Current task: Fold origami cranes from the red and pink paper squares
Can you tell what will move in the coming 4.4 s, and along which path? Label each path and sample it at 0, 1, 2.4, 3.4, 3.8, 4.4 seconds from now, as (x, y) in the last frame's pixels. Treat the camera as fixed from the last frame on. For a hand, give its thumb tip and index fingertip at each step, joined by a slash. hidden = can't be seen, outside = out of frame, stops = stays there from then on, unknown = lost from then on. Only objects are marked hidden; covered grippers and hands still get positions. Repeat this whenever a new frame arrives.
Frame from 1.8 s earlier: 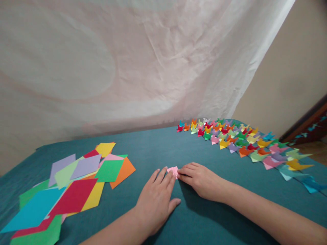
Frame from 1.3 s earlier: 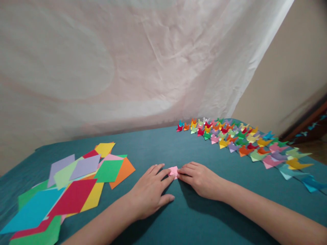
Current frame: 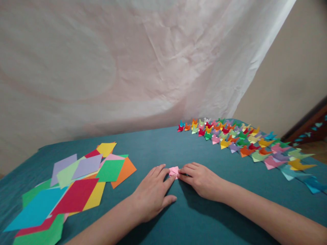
left hand: (176, 199)/(177, 177) (176, 198)/(174, 177) (170, 170)/(169, 174) (173, 175)/(180, 171) (174, 176)/(178, 172) (173, 173)/(175, 175)
right hand: (185, 182)/(177, 178) (184, 182)/(175, 180) (186, 179)/(174, 179) (189, 177)/(178, 181) (182, 172)/(178, 173) (179, 173)/(178, 176)

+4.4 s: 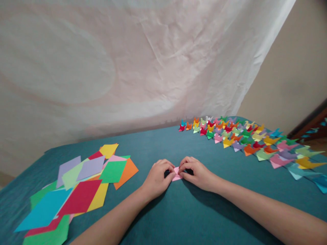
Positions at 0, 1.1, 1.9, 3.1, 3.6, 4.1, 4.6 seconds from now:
left hand: (175, 173)/(176, 176) (175, 173)/(175, 175) (175, 172)/(177, 171) (173, 175)/(177, 175) (174, 176)/(176, 170) (175, 176)/(173, 167) (180, 180)/(178, 171)
right hand: (180, 174)/(180, 177) (180, 174)/(181, 175) (184, 178)/(177, 177) (191, 184)/(179, 179) (186, 177)/(180, 182) (184, 178)/(184, 173) (182, 175)/(185, 179)

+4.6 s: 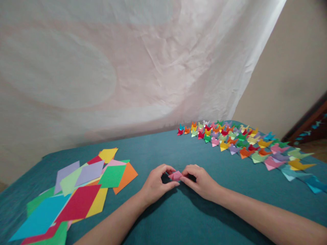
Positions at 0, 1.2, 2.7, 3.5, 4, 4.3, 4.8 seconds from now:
left hand: (179, 183)/(177, 174) (177, 178)/(173, 184) (175, 179)/(176, 179) (176, 178)/(176, 179) stops
right hand: (181, 178)/(184, 182) (182, 178)/(187, 184) (183, 177)/(180, 173) (183, 178)/(175, 178) (184, 181)/(177, 180) stops

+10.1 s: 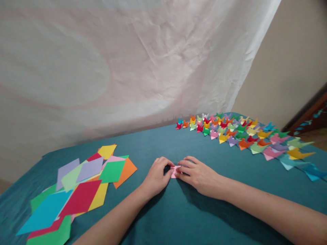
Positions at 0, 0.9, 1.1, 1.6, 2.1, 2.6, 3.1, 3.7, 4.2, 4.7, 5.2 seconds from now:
left hand: (173, 170)/(175, 169) (173, 169)/(175, 169) (172, 169)/(175, 169) (168, 178)/(176, 175) (168, 180)/(173, 176) (168, 181)/(172, 176) (168, 181)/(172, 175) (172, 183)/(178, 176) (169, 180)/(173, 175) (166, 178)/(172, 174) (170, 181)/(178, 172)
right hand: (183, 180)/(175, 176) (182, 180)/(174, 176) (182, 180)/(174, 176) (181, 179)/(174, 175) (181, 180)/(175, 176) (185, 181)/(177, 178) (190, 180)/(181, 182) stops

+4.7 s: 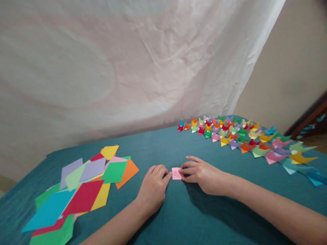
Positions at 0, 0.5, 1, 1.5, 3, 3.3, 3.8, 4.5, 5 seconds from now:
left hand: (168, 179)/(174, 175) (172, 182)/(180, 174) (172, 181)/(180, 174) (173, 181)/(180, 174) (169, 173)/(175, 168) (176, 177)/(176, 167) (177, 175)/(175, 167) (180, 184)/(177, 172) (182, 177)/(178, 165)
right hand: (192, 181)/(182, 184) (192, 180)/(181, 183) (193, 176)/(186, 184) (189, 175)/(178, 176) (186, 177)/(178, 179) (188, 175)/(180, 180) (184, 176)/(178, 163) (183, 181)/(178, 167) (183, 176)/(178, 164)

